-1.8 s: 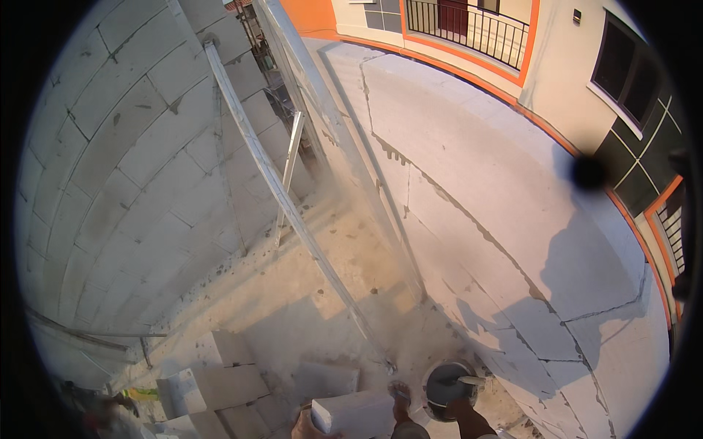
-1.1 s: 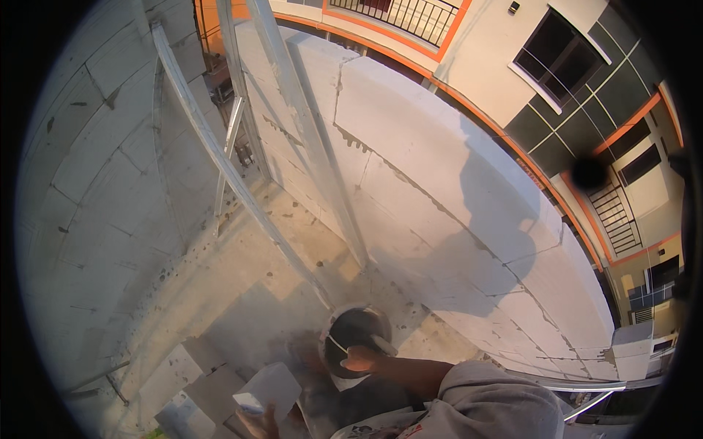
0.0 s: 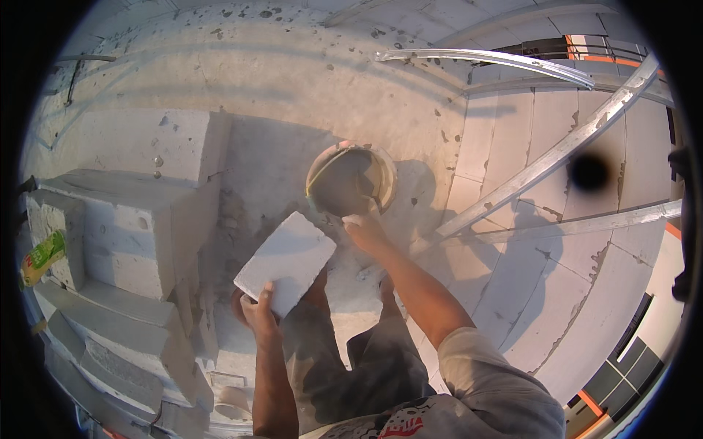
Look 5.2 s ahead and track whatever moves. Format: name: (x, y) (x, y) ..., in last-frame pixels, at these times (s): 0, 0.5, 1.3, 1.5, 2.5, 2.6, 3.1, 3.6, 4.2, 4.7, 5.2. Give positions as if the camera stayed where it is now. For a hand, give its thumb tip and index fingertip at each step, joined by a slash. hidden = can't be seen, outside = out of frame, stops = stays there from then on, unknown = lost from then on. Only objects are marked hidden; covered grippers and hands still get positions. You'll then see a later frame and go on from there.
small white concrete block: (286, 263) (274, 273) (265, 229) (265, 198) stops
trowel with wooden handle: (368, 198) (362, 202) (369, 190) (369, 190) (369, 190) (369, 190) (369, 190) (365, 189) (359, 195) (367, 205) (554, 302)
left hand: (266, 285)/(263, 279) (271, 296)/(243, 294) (278, 244)/(245, 244) (274, 218)/(248, 202) (306, 357)/(294, 352) (311, 366)/(300, 361) (301, 340)/(298, 335) (290, 354)/(289, 352) (293, 349)/(294, 348) (291, 362)/(290, 359) (283, 336)/(281, 328)
right hand: (350, 226)/(351, 220) (358, 215)/(373, 216) (383, 226)/(394, 203) (390, 222)/(402, 202) (445, 277)/(447, 273) (450, 292)/(453, 285) (396, 238)/(400, 228) (373, 202)/(378, 194) (368, 229)/(377, 223) (364, 243)/(373, 234) (529, 338)/(529, 314)

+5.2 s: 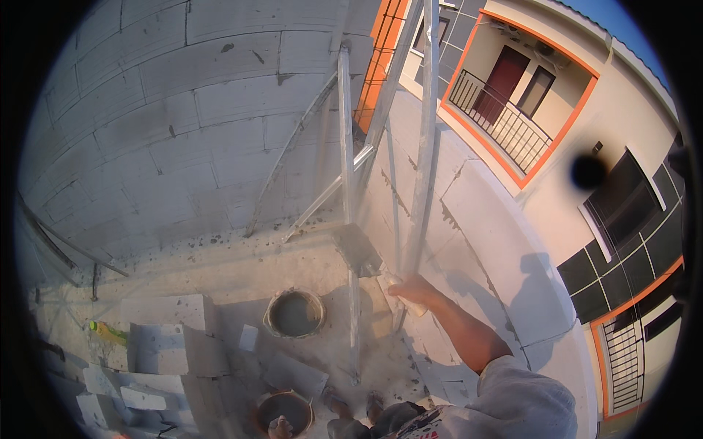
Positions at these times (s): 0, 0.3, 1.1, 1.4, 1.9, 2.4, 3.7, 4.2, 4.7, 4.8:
trowel with wooden handle: (368, 261) (462, 181) (446, 113) (414, 90) (413, 89) (416, 91) (444, 110) (444, 169) (310, 314) (308, 317)
left hand: (283, 414)/(283, 413) (251, 390)/(251, 390) (287, 326)/(287, 331) (279, 307)/(279, 313) (298, 304)/(299, 310) (302, 302)/(302, 312) (297, 317)/(299, 323) (284, 394)/(286, 398) (290, 385)/(267, 387) (277, 369)/(251, 366)
right hand: (388, 292)/(391, 286) (478, 215)/(484, 214) (438, 109)/(440, 113) (420, 94)/(424, 95) (421, 90)/(418, 92) (422, 98)/(424, 98) (443, 107)/(447, 113) (455, 188)/(454, 192) (322, 326)/(328, 322) (323, 330)/(327, 325)

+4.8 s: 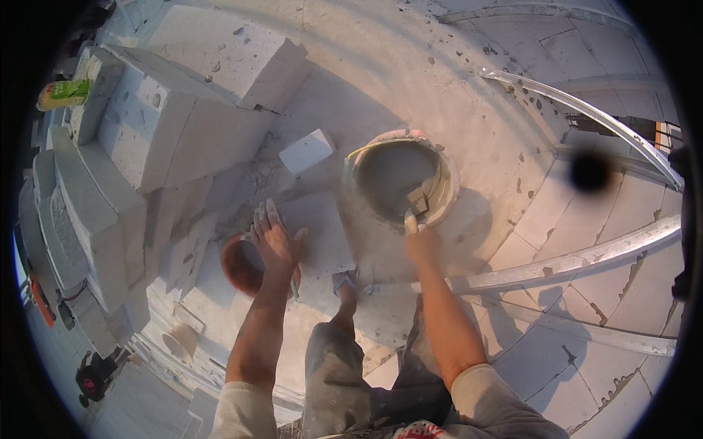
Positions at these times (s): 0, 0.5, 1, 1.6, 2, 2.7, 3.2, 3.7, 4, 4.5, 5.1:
small white concrete block: (306, 151) (295, 169) (314, 420) outside hidden hidden hidden hidden hidden hidden hidden
left hand: (302, 232)/(270, 202) (289, 175)/(270, 166) (219, 433)/(261, 345) unknown
right hand: (412, 237)/(422, 233) (416, 296)/(426, 284) outside/(451, 358) outside unknown

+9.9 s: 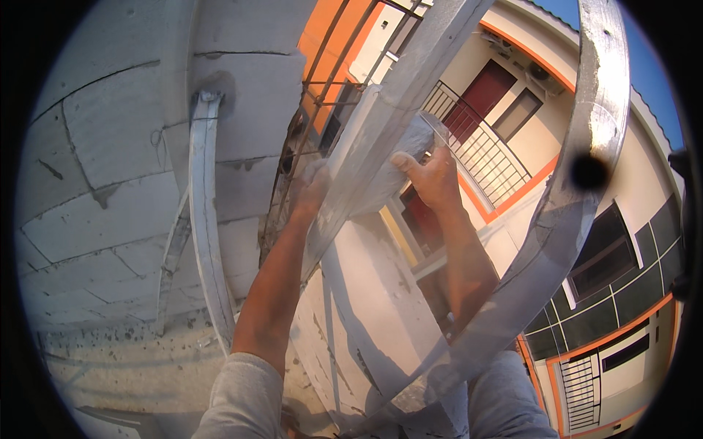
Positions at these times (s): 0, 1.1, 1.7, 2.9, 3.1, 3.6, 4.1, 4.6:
left hand: (328, 168)/(328, 165) (399, 106)/(375, 85) (407, 117)/(378, 92) (355, 147)/(319, 134) (283, 273)/(264, 248) outside outside outside
right hand: (390, 160)/(425, 124) (464, 255)/(487, 236) (428, 192)/(441, 170) (433, 230)/(440, 214) (466, 293)/(470, 286) outside outside outside

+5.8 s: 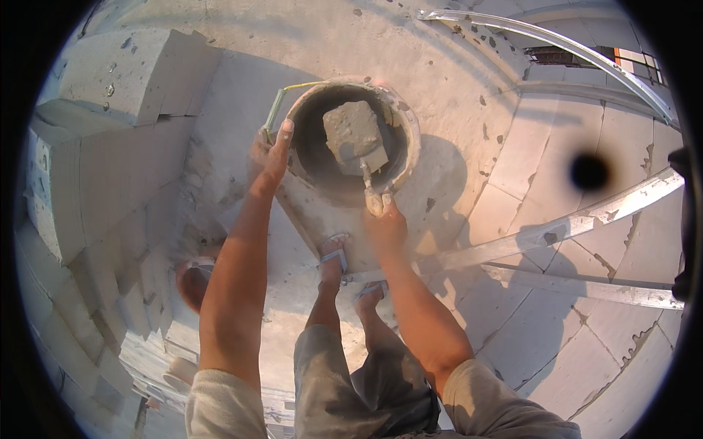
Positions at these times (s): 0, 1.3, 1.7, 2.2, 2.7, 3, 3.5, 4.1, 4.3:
left hand: (288, 124)/(277, 131) (162, 294)/(183, 278) (187, 243)/(206, 227) (175, 193)/(193, 217) (257, 237)/(266, 253) (275, 187)/(274, 193) (288, 175)/(276, 186) (264, 177)/(257, 190) (247, 190)/(239, 206)

